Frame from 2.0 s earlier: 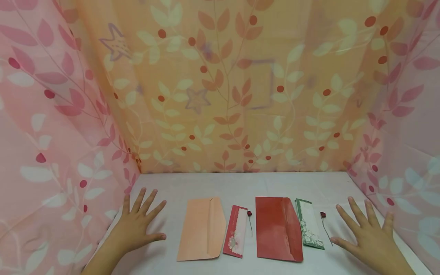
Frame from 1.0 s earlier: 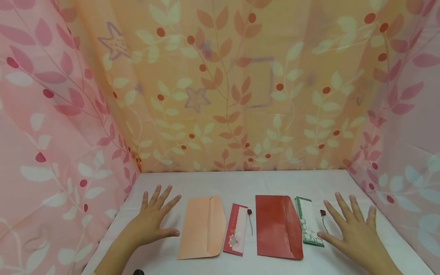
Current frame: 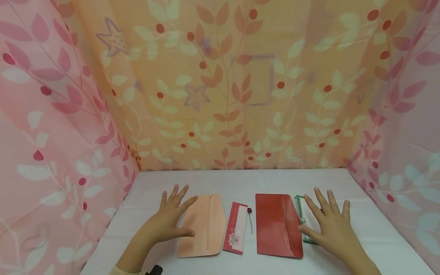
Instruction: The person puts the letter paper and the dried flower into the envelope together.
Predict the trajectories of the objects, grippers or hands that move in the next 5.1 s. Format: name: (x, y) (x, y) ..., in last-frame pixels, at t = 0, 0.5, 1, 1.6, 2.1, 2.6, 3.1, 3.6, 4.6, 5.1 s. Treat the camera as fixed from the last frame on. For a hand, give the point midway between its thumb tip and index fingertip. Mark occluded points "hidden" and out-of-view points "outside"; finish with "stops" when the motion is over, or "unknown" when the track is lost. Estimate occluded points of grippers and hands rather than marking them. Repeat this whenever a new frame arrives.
right hand: (302, 213) (291, 213) (275, 213) (253, 215) (234, 220) (221, 220) (217, 222) (213, 227) (211, 233) (211, 233)

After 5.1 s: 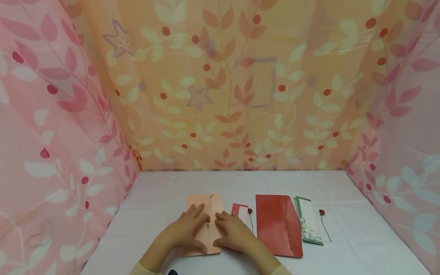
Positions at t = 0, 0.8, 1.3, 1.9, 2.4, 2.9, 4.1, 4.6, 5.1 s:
right hand: (213, 233) (213, 232) (213, 232) (214, 225) (229, 219) (237, 227) (241, 238) (242, 236) (243, 232)

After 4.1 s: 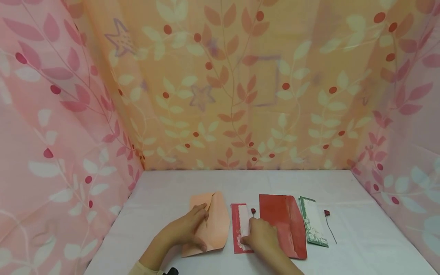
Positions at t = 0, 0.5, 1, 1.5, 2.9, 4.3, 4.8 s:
pink floral letter paper: (241, 228) (241, 227) (241, 227) (242, 228) (242, 226) (243, 221) (231, 212)
right hand: (244, 238) (245, 236) (246, 233) (246, 236) (246, 232) (249, 220) (238, 210)

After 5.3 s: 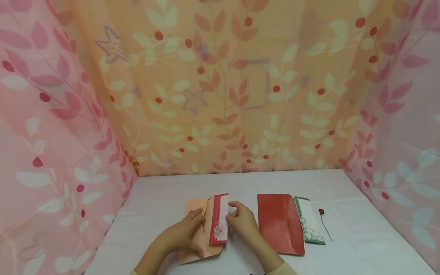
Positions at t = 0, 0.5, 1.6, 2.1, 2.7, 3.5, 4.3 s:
pink floral letter paper: (219, 218) (215, 222) (210, 225) (209, 225) (206, 225) (202, 226) hidden
right hand: (227, 212) (223, 215) (216, 218) (213, 220) (209, 220) (203, 221) (203, 225)

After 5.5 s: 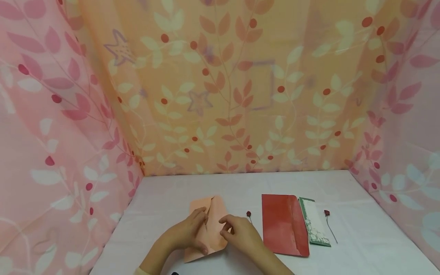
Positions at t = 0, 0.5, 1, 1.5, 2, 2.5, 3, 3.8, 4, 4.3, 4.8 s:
dried red rose: (250, 219) (250, 220) (251, 220) (251, 221) (251, 220) (250, 220) (246, 217) (229, 215) (226, 214) (221, 217) (214, 220)
right hand: (219, 229) (232, 218) (244, 220) (251, 222) (251, 225) (251, 225) (249, 223) (229, 221) (225, 221) (220, 223) (213, 227)

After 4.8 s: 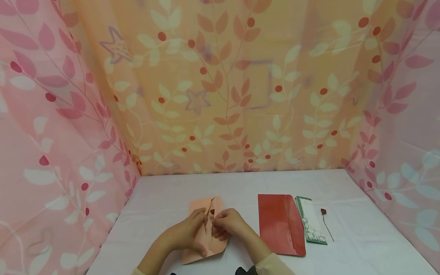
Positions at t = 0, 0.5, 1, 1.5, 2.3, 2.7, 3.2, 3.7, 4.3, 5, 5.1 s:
left hand: (205, 241) (205, 240) (205, 240) (205, 240) (205, 241) (205, 240) (206, 240) (206, 242) (208, 243) (209, 232) (210, 232)
right hand: (211, 226) (206, 227) (203, 228) (202, 229) (203, 230) (203, 230) (204, 230) (211, 233) (221, 232) (239, 231) (242, 230)

